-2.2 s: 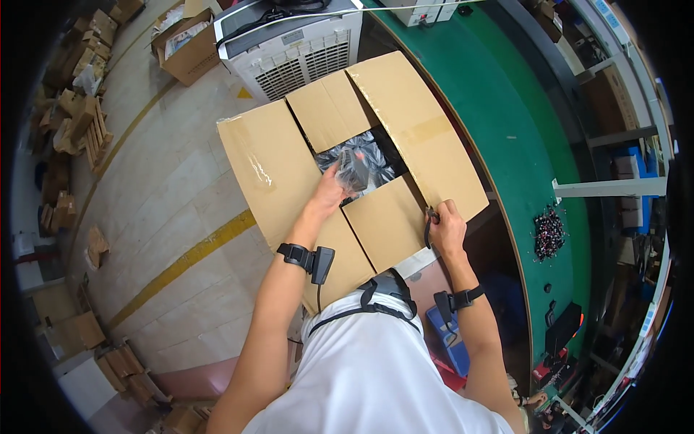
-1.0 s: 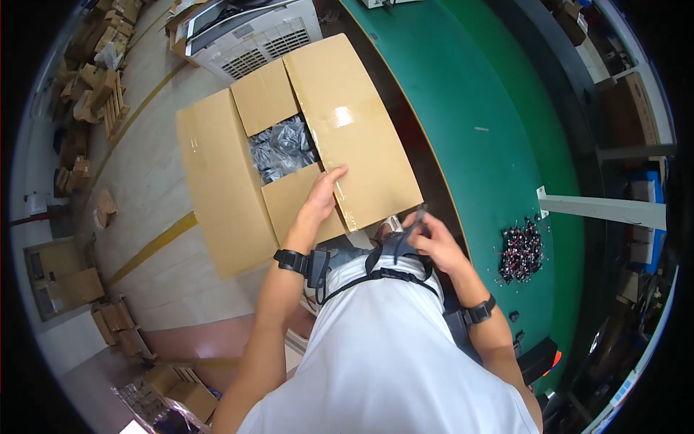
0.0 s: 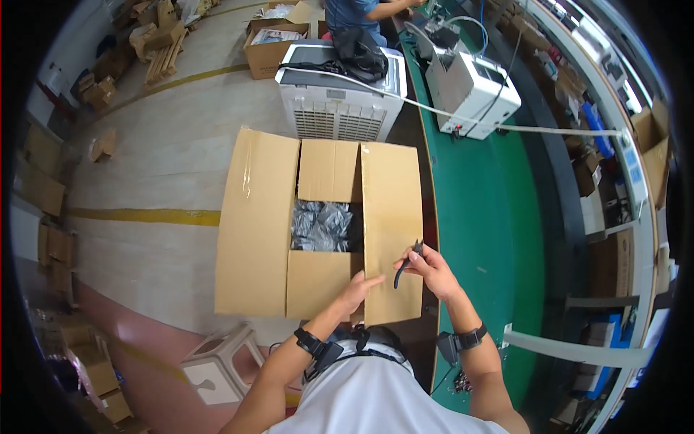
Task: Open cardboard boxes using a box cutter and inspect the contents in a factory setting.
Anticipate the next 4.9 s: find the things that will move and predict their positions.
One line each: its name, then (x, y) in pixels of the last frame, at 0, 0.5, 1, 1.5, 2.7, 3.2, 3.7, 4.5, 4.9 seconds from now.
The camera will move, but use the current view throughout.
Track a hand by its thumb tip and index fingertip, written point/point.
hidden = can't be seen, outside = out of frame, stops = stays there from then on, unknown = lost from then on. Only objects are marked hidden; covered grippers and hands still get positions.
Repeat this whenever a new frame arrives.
cardboard box of bagged black parts: (325, 228) (336, 236) (339, 237) (331, 235) (324, 233) (323, 233) (328, 230) (350, 228) (353, 228)
dark-handled cutters: (411, 258) (370, 134) (365, 139) (367, 133) (364, 130) (377, 100) (365, 141) (489, 250) (472, 325)
left hand: (380, 274)/(387, 268) (380, 254)/(380, 253) (383, 257)/(383, 258) (375, 254)/(376, 256) (368, 255)/(370, 253) (368, 254)/(369, 247) (374, 247)/(372, 242) (450, 280)/(440, 237) (462, 268)/(472, 232)
right hand: (412, 252)/(405, 253) (396, 150)/(399, 149) (395, 146)/(396, 148) (385, 140)/(387, 142) (375, 151)/(381, 152) (379, 128)/(379, 126) (353, 153)/(360, 145) (459, 245)/(457, 234) (449, 306)/(451, 299)

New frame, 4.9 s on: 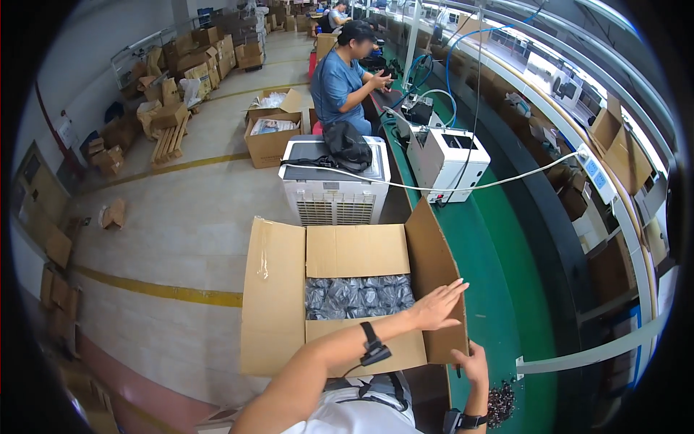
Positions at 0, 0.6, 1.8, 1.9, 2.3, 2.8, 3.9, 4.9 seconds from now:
cardboard box of bagged black parts: (358, 298) (362, 294) (357, 297) (363, 301) (370, 303) (407, 297) (362, 301) (362, 289)
dark-handled cutters: (466, 356) (478, 362) (446, 366) (450, 376) (479, 389) outside outside hidden
left hand: (457, 316)/(460, 285) (449, 272)/(449, 269) (423, 318)/(423, 288) (424, 319)/(426, 291) (417, 318)/(423, 292) (409, 308)/(414, 283) (417, 331)/(424, 308) (354, 310)/(347, 313)
right hand: (452, 350)/(453, 345) (459, 351)/(457, 350) (437, 348)/(424, 359) (428, 366)/(423, 370) (452, 386)/(456, 379) outside (446, 327)/(467, 322) (467, 262)/(475, 257)

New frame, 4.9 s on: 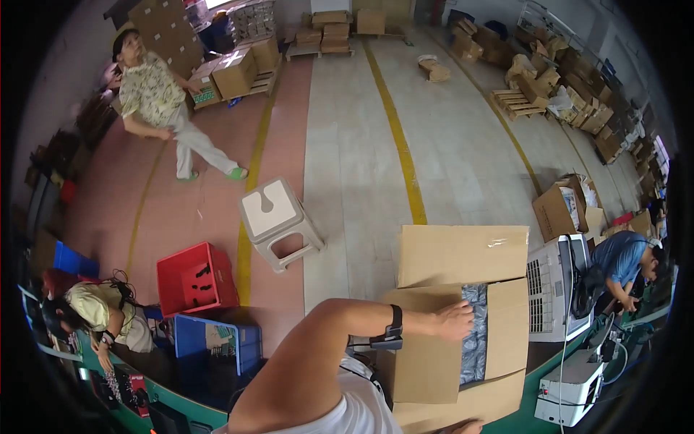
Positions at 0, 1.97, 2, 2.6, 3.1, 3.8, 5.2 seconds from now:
cardboard box of bagged black parts: (466, 336) (439, 336) (440, 335) (439, 335) (440, 334) (438, 334) (441, 351)
left hand: (466, 334)/(461, 328) (390, 304)/(358, 298) (392, 303)/(358, 298) (381, 306)/(382, 309) (381, 310)/(381, 314) (381, 308)/(380, 311) (342, 237)/(341, 243)
right hand: (472, 429)/outside (436, 384)/(458, 405) (437, 383)/(459, 404) (430, 382)/(458, 401) (427, 386)/(454, 402) (428, 388)/(445, 395) (497, 366)/(489, 366)

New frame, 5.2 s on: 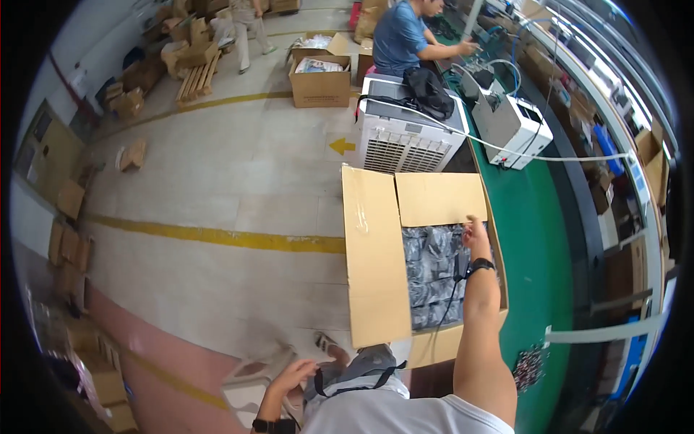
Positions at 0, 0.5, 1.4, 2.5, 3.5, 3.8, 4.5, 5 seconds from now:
cardboard box of bagged black parts: (436, 266) (430, 236) (441, 200) (443, 226) (447, 216) (450, 222) (451, 218) (453, 208)
left hand: (311, 364)/(314, 361) (280, 268)/(283, 263) (419, 151)/(432, 138) (419, 166)/(423, 166) (425, 167)/(426, 171) (416, 182)/(419, 189) (428, 185)/(431, 191) (429, 159)/(450, 141)
right hand: (467, 213)/(465, 221) (451, 161)/(471, 152) (434, 156)/(452, 140) (339, 325)/(351, 336) (412, 195)/(408, 205) (413, 203)/(409, 211) (414, 217)/(410, 218) (404, 198)/(401, 207)

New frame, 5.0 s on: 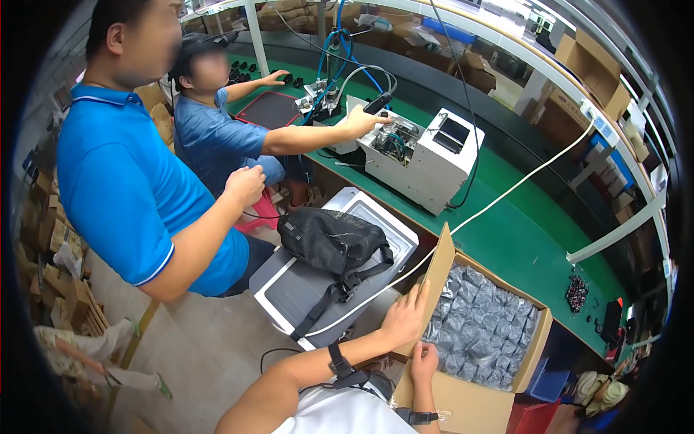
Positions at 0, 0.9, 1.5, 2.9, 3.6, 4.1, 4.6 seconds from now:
cardboard box of bagged black parts: (477, 328) (477, 330) (494, 338) (502, 336) (502, 338) (486, 341) (469, 333)
left hand: (418, 313)/(423, 280) (446, 278)/(447, 267) (443, 289)/(450, 282) (445, 290)/(442, 263) (452, 272)/(446, 245) (463, 313)/(435, 292) (432, 310)/(426, 289)
right hand: (418, 343)/(420, 345) (404, 347)/(410, 346) (437, 362)/(436, 364) (447, 366)/(448, 365) (448, 366)/(449, 367) (413, 365)/(425, 360) (405, 375)/(414, 358)

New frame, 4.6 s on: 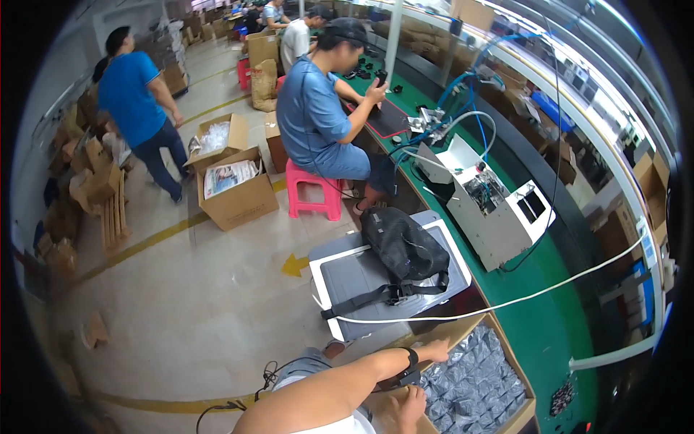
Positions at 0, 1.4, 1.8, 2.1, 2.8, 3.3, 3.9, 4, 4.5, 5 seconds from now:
cardboard box of bagged black parts: (468, 385) (375, 390) stops
cardboard box of clear plastic bags: hidden (223, 141) (223, 141) (223, 141) (220, 141) (208, 148) (186, 164) (183, 172) (173, 213) (178, 237)
left hand: (443, 355)/(447, 334) (181, 327)/(183, 331) (170, 307)/(173, 311) (160, 291)/(163, 296) (128, 204)/(129, 209) (132, 190)/(133, 193) (148, 194)/(155, 186) (148, 200)/(154, 195) (142, 229)/(145, 228) (158, 254)/(161, 253)
right hand: (391, 399)/(408, 388) (296, 346)/(301, 348) (243, 233)/(247, 237) (222, 208)/(227, 213) (210, 167)/(209, 173) (190, 169)/(188, 174) (161, 188)/(160, 192) (159, 196)/(158, 199) (138, 241)/(140, 243) (112, 304)/(113, 303)

